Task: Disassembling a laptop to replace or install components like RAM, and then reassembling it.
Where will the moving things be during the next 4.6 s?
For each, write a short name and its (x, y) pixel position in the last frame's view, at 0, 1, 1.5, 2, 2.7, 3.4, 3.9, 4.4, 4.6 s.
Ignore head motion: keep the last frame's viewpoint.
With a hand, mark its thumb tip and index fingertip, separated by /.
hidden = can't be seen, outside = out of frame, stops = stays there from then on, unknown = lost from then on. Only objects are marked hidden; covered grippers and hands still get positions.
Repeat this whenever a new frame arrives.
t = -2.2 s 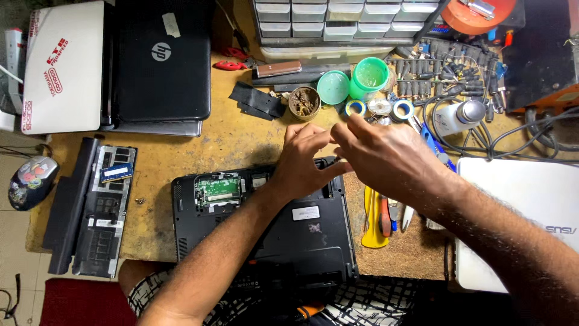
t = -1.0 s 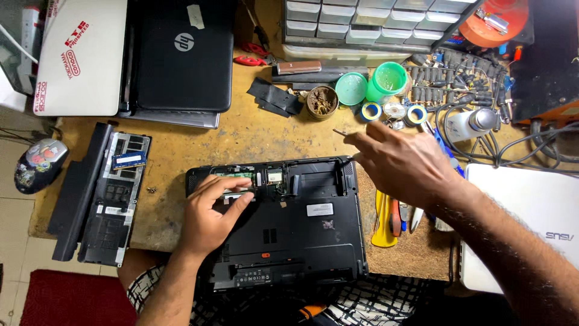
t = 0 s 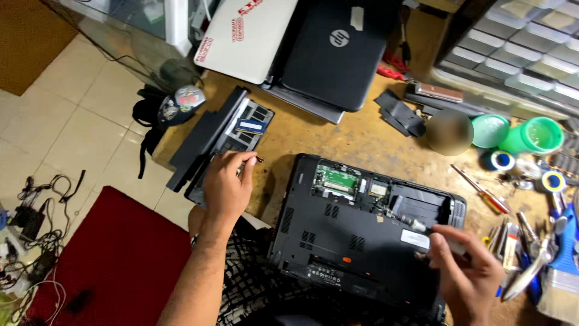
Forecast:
silver and black precision screwdriver: (434, 235) (417, 238) (448, 264) (478, 291) (454, 291) (410, 264) (402, 258) (406, 265) (406, 264)
left hand: (253, 160)/(253, 154) (258, 155)/(258, 155) (375, 235)/(368, 239) (410, 255)/(410, 255) (392, 261)/(390, 261) (349, 247)/(349, 244) (348, 242)/(345, 242) (351, 247)/(347, 247) (350, 245)/(348, 246)
right hand: (435, 236)/(436, 228) (417, 241)/(427, 231) (456, 267)/(468, 266) (481, 297)/(498, 300) (449, 300)/(478, 298) (414, 266)/(436, 268) (407, 263)/(432, 257) (409, 271)/(433, 265) (409, 269)/(433, 263)

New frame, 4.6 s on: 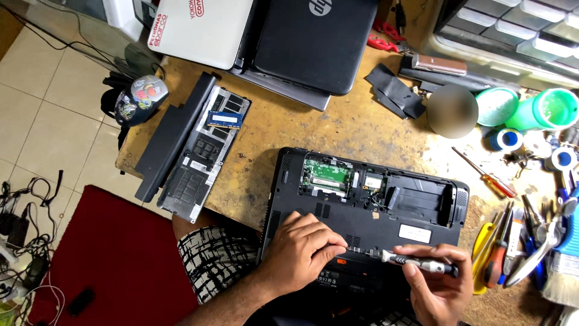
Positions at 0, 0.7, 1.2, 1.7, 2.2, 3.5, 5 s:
silver and black precision screwdriver: (405, 261) (406, 256) (400, 255) (396, 254) (335, 278) (544, 325) (503, 292)
left hand: (345, 248)/(342, 248) (343, 240)/(339, 241) (342, 239)/(337, 239) (326, 238)/(325, 237) (265, 256)/(269, 250) (379, 257)/(372, 262) (433, 261)/(424, 257)
right hand: (409, 266)/(435, 258) (410, 256)/(436, 249) (404, 259)/(427, 252) (400, 268)/(424, 256) (339, 289)/(359, 293) outside (501, 303)/(532, 303)

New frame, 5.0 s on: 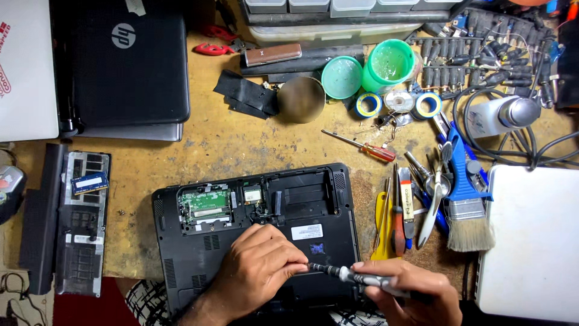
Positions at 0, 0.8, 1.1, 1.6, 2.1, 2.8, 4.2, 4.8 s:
silver and black precision screwdriver: (371, 280) (340, 281) (307, 272) (305, 268) (317, 258) (313, 255) (308, 304) (278, 282)
left hand: (310, 265)/(303, 263) (281, 278)/(276, 277) (249, 274)/(244, 273) (242, 274)/(238, 275) (167, 246)/(165, 244) (141, 226)/(125, 221) (258, 290)/(255, 286) (273, 271)/(274, 260)
right hand: (371, 292)/(396, 282) (334, 294)/(360, 279) (305, 278)/(330, 259) (307, 272)/(330, 255) (321, 260)/(343, 246) (314, 257)/(336, 247) (305, 314)/(332, 306) (291, 288)/(282, 290)

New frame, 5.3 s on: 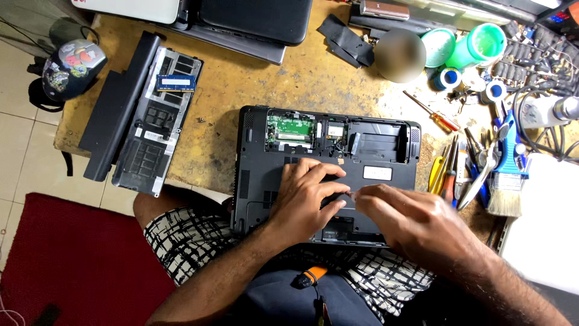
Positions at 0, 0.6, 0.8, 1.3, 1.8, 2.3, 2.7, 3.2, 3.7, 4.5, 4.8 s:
left hand: (343, 203)/(348, 192) (371, 217)/(373, 177) (370, 209)/(368, 180) (297, 184)/(307, 180) (301, 191)/(304, 187) (300, 190)/(303, 186) (299, 190)/(301, 189) (302, 182)/(306, 181) (303, 180)/(305, 180) (303, 173)/(303, 175) (303, 170)/(305, 169)
right hand: (376, 208)/(359, 207) (360, 209)/(367, 185) (360, 209)/(370, 192) (358, 208)/(370, 201) (367, 221)/(353, 183) (375, 211)/(359, 185) (373, 223)/(358, 191) (389, 206)/(357, 187) (378, 223)/(361, 198) (363, 218)/(349, 200) (363, 213)/(345, 200)

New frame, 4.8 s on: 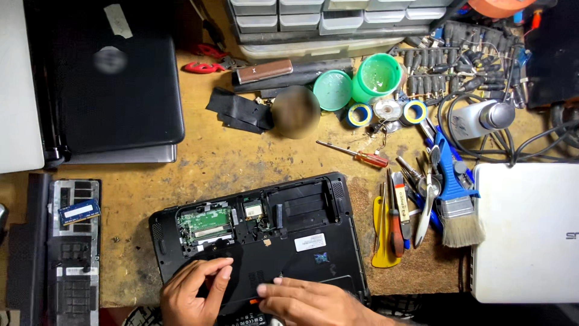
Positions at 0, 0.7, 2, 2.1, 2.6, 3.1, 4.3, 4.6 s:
silver and black precision screwdriver: (278, 303) (335, 260) (335, 246) (335, 245) (346, 246) (353, 249) (357, 261) (361, 258)
blue RAM module: (80, 212) (80, 212) (80, 212) (80, 212) (80, 212) (80, 212) (92, 202) (85, 209)
left hand: (228, 265)/(232, 261) (227, 272)/(230, 266) (172, 275)/(178, 268) (172, 277)/(176, 268) (171, 295)/(175, 288) (173, 296)/(175, 286) (112, 209)/(95, 190) (106, 210)/(85, 200)
right hand: (282, 321)/(265, 305) (349, 253)/(372, 230) (353, 236)/(379, 219) (353, 236)/(379, 218) (364, 232)/(387, 218) (373, 239)/(393, 209) (380, 235)/(384, 218) (384, 231)/(386, 211)

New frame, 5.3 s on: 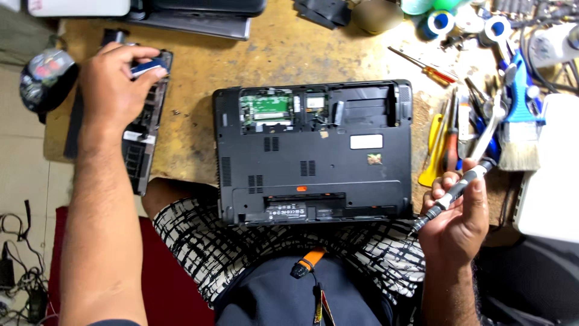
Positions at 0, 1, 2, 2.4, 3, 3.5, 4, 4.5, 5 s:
small red-handled screwdriver: (422, 67) (422, 67) (422, 67) (422, 67) (426, 57) (433, 202) (394, 235) (374, 219) hidden
silver and black precision screwdriver: (452, 195) (460, 198) (324, 159) (345, 170) (353, 170) stops
blue RAM module: (147, 67) (157, 72) (173, 70) stops
left hand: (166, 70)/(156, 52) (151, 73)/(153, 62) (198, 125)/(198, 120) (205, 122)/(200, 123) (277, 170)/(279, 194) (342, 207)/(343, 203) (347, 218)/(347, 214) (344, 210)/(360, 201) (340, 208)/(356, 198)
right hand: (478, 183)/(467, 165) (484, 187)/(474, 171) (328, 173)/(321, 148) (355, 161)/(359, 126) (440, 70)/(446, 64) (431, 204)/(425, 197) (430, 242)/(410, 238) (386, 221)/(383, 215) (374, 215)/(371, 210)

